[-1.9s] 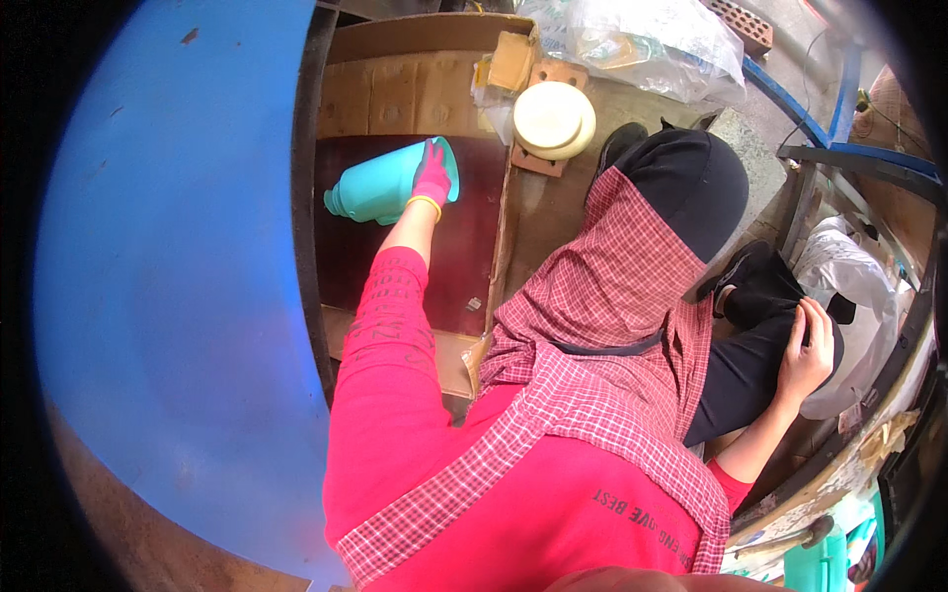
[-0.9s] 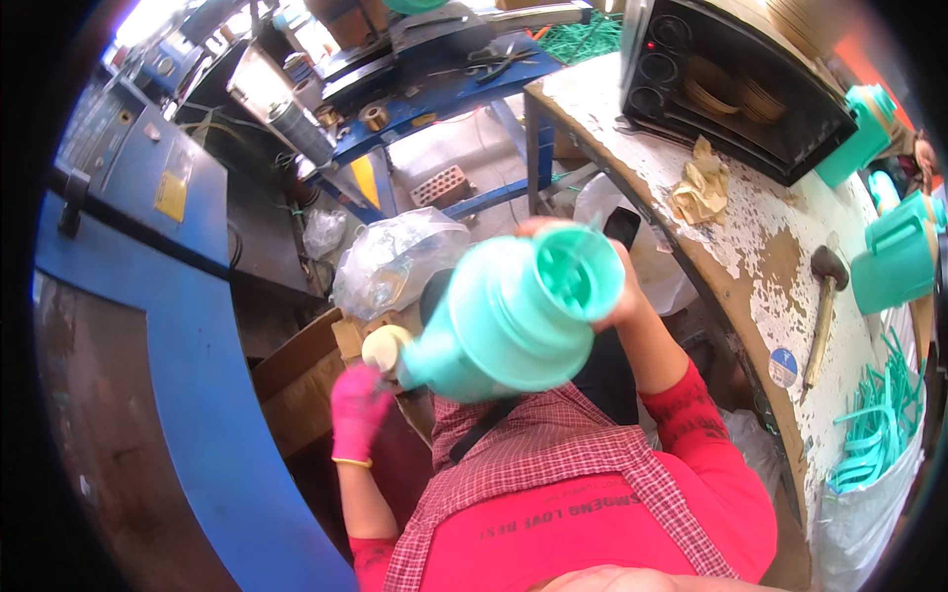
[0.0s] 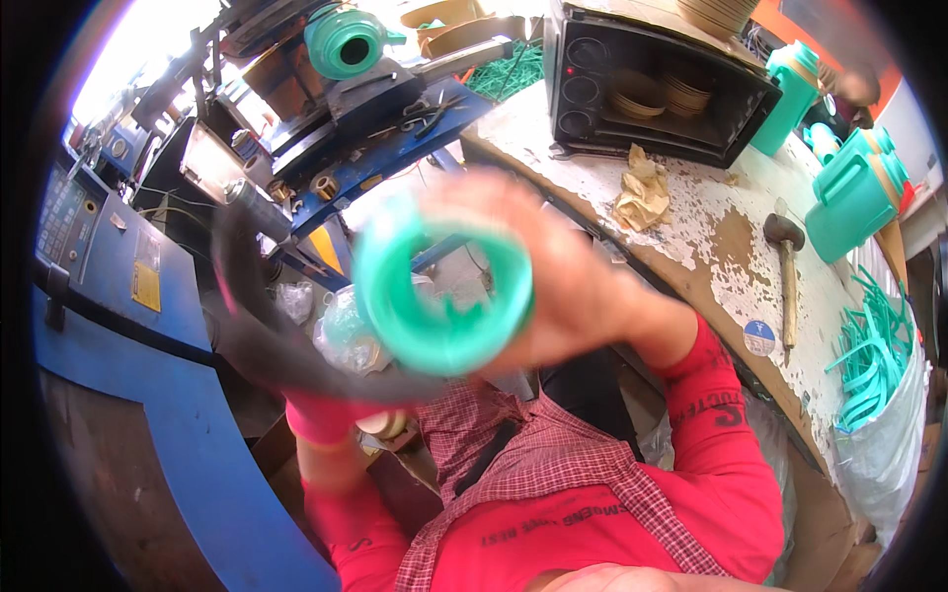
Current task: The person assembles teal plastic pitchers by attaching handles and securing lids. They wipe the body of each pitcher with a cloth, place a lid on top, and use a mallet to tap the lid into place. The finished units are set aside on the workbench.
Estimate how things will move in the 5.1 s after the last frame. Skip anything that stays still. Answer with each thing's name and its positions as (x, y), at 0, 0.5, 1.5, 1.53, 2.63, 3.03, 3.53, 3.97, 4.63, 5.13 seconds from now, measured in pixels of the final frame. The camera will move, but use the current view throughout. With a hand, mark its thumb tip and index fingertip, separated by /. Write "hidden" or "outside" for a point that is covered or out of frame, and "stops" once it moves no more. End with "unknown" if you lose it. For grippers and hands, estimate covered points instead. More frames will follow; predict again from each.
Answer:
teal plastic pitcher: (441, 289) (352, 214) (319, 373) (312, 368) (363, 380) (405, 348) (476, 383) (473, 387) (474, 379) (473, 396)
crumpled beige cloth: (640, 189) (640, 189) (640, 189) (640, 189) (640, 189) (640, 189) (631, 211) (496, 305) (625, 204) (468, 302)
left hand: (432, 285)/(250, 206) (290, 311)/(197, 299) (231, 427)/(192, 365) (231, 433)/(185, 371) (449, 398)/(397, 351) (439, 383)/(389, 320) (386, 285)/(411, 272) (390, 301)/(399, 303) (371, 294)/(394, 283) (373, 306)/(400, 291)
right hand: (472, 361)/(436, 206) (508, 294)/(482, 278) (629, 289)/(635, 285) (630, 292)/(637, 288) (432, 397)/(419, 390) (461, 352)/(444, 344) (634, 221)/(627, 201) (487, 337)/(481, 319) (606, 222)/(602, 205) (484, 356)/(483, 345)

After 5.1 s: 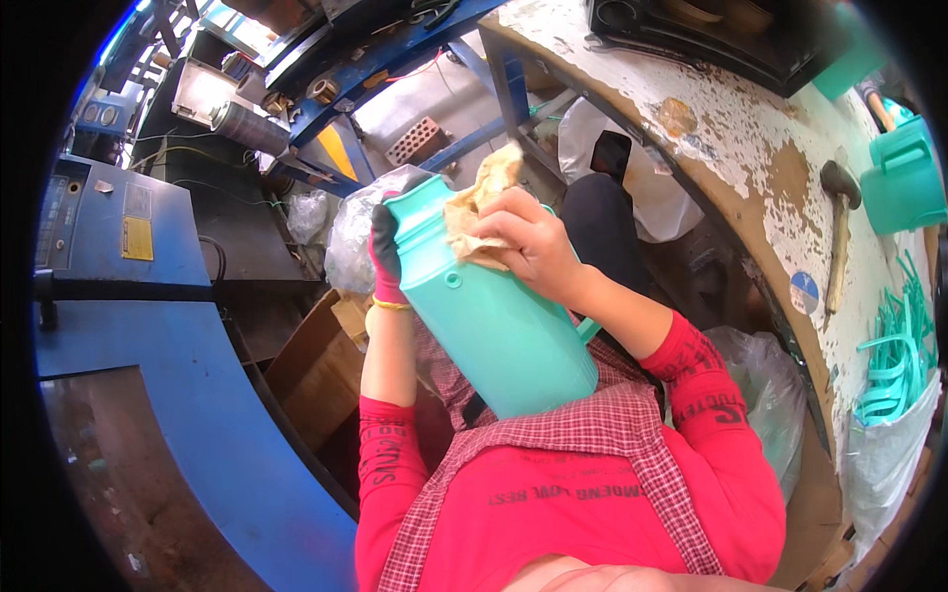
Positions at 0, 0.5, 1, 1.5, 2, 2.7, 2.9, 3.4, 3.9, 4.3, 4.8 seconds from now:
teal plastic pitcher: (489, 311) (489, 302) (491, 244) (487, 76) outside outside stops
teal plastic pitcher: outside outside outside outside (265, 207) (400, 258) (438, 268) (499, 281) (504, 289) stops
crumpled beige cloth: (481, 207) (690, 85) (726, 113) stops
tan plastic ring: hidden hidden hidden hidden hidden hidden hidden hidden hidden (641, 85) (499, 290)
left hand: (377, 213)/(408, 194) (371, 205)/(408, 176) (367, 93)/(406, 56) outside (208, 371)/(166, 344) (370, 328)/(303, 285) (432, 308)/(376, 259) (488, 319)/(505, 271) (486, 319)/(522, 297) (452, 319)/(454, 284) (394, 343)/(365, 330)
right hand: (500, 270)/(499, 259) (679, 104)/(681, 81) (472, 167)/(442, 123) (689, 176)/(687, 85) (507, 12)/outside outside outside (603, 88)/(597, 61) outside/(681, 4) (708, 74)/(694, 84) (495, 181)/(489, 157)

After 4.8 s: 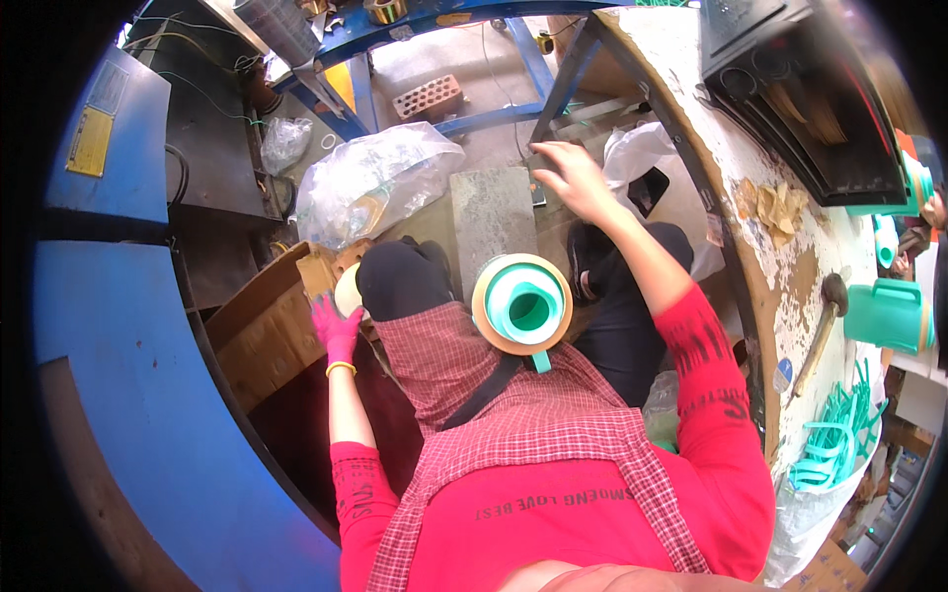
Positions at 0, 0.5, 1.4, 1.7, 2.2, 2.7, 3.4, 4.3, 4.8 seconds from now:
teal plastic pitcher: (523, 305) (523, 305) (526, 303) (535, 360) stops
cream cup-shaped pressing cap: (350, 292) (358, 292) (423, 252) (552, 315) (540, 305) (540, 298) (546, 300) (550, 306) (412, 288)
wooden-handled mallet: (824, 321) (824, 321) (824, 321) (824, 321) (825, 260) (784, 213) (797, 461) (630, 328) (811, 303)
left hand: (357, 314)/(326, 293) (355, 314)/(341, 289) (421, 307)/(326, 190) (512, 357)/(534, 251) (514, 359)/(522, 255) (516, 341)/(512, 251) (519, 335)/(513, 247) (521, 349)/(516, 250) (418, 350)/(361, 296)
right hand: (538, 180)/(539, 152) (474, 205)/(481, 179) (536, 335)/(518, 290) (618, 302)/(655, 237) (817, 271)/(818, 273) (672, 283)/(675, 263) (655, 416)/(648, 381) (634, 350)/(639, 330) (804, 328)/(821, 315)

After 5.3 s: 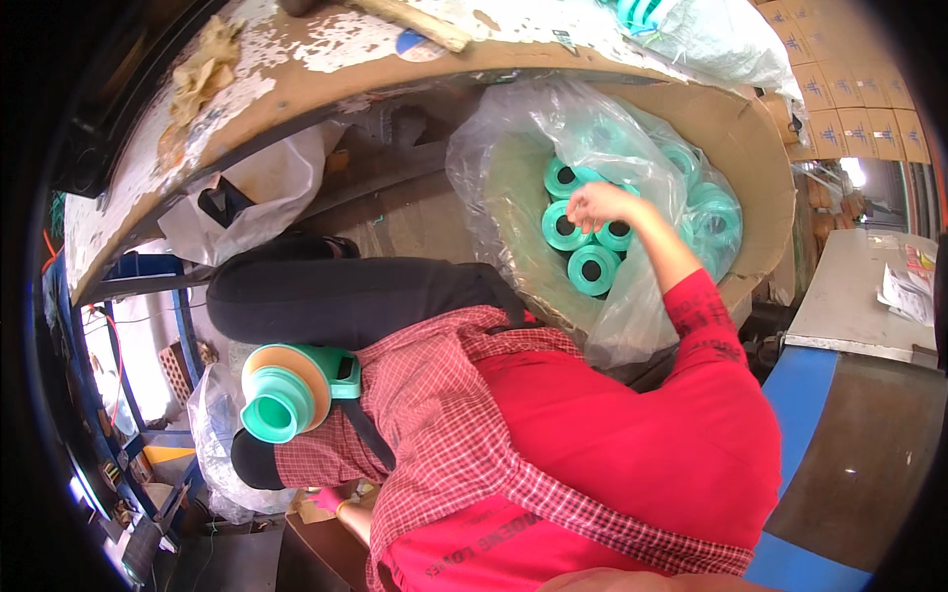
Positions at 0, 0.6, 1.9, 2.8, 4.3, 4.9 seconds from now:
teal plastic pitcher: (293, 391) (266, 407) (208, 381) (195, 424) (207, 481) (249, 377)
tan plastic ring: (286, 388) (256, 415) hidden (255, 561) (266, 591) (261, 496)
teal screw-on base cap: hidden (569, 173) (107, 360) (137, 307) (142, 311) (232, 255)
left hand: (298, 482)/(294, 491) (256, 474)/(209, 445) (289, 492)/(252, 500) (259, 544)/(239, 517) outside (260, 515)/(244, 493)
right hand: (574, 218)/(571, 215) (573, 189)/(589, 177) (184, 383)/(82, 342) unknown

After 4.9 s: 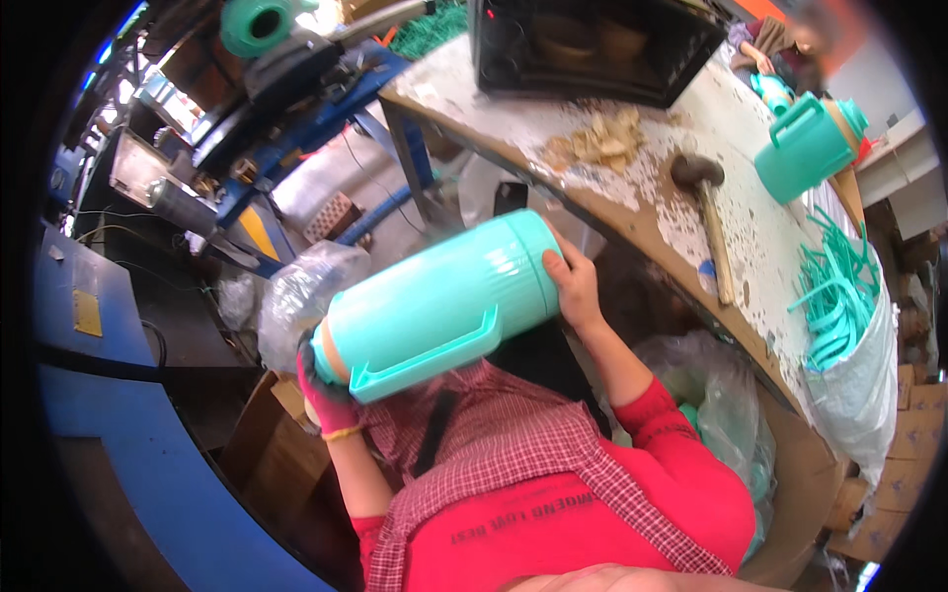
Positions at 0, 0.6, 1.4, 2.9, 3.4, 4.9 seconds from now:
teal plastic pitcher: (437, 306) (465, 296) (484, 321) (488, 392) (436, 406) (628, 150)
tan plastic ring: (333, 351) (350, 334) (323, 327) (446, 387) (457, 399) (519, 197)
teal screw-on base cap: (542, 259) (567, 264) (591, 313) hidden hidden hidden
teal plastic carrying handle: hidden hidden hidden (764, 216) (396, 291) (689, 147)
left hand: (292, 349)/(302, 327) (313, 314)/(334, 308) (282, 335)/(280, 294) (322, 343)/(371, 287) (352, 399)/(363, 348) (293, 313)/(283, 280)
right hand: (544, 255)/(544, 213) (564, 284)/(571, 240) (621, 263)/(573, 225) (755, 224)/(734, 201) (473, 323)/(456, 312) (682, 200)/(665, 196)

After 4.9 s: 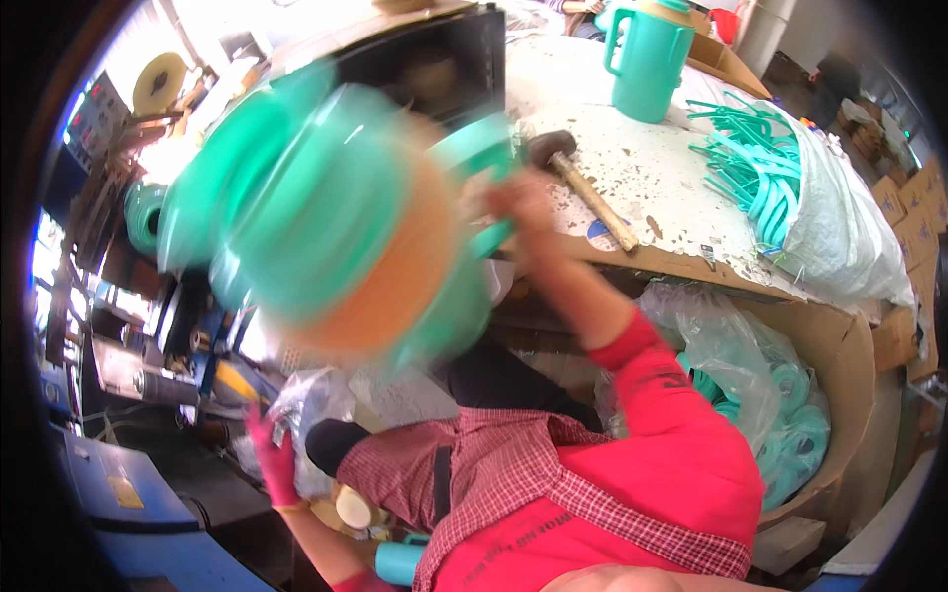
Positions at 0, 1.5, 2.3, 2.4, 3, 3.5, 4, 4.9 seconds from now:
teal plastic pitcher: (333, 229) (576, 30) stops
teal plastic pitcher: (400, 562) (441, 555) (286, 485) (312, 483) (321, 455) (337, 458) (109, 251) (230, 461)
tan plastic ring: (378, 274) hidden outside stops
left hand: (283, 439)/(265, 417) (501, 583)/(504, 577) (258, 578)/(223, 587) (295, 528)/(261, 533) (327, 476)/(253, 431) (338, 474)/(313, 453) (134, 272)/(100, 275) (230, 586)/(200, 564)
right hand: (495, 197)/(485, 202) (373, 185)/(359, 175) (357, 307)/(312, 302) (358, 358)/(297, 320) (374, 462)/(282, 423) (375, 477)/(288, 435) (276, 298)/(239, 257) (484, 257)/(492, 260)

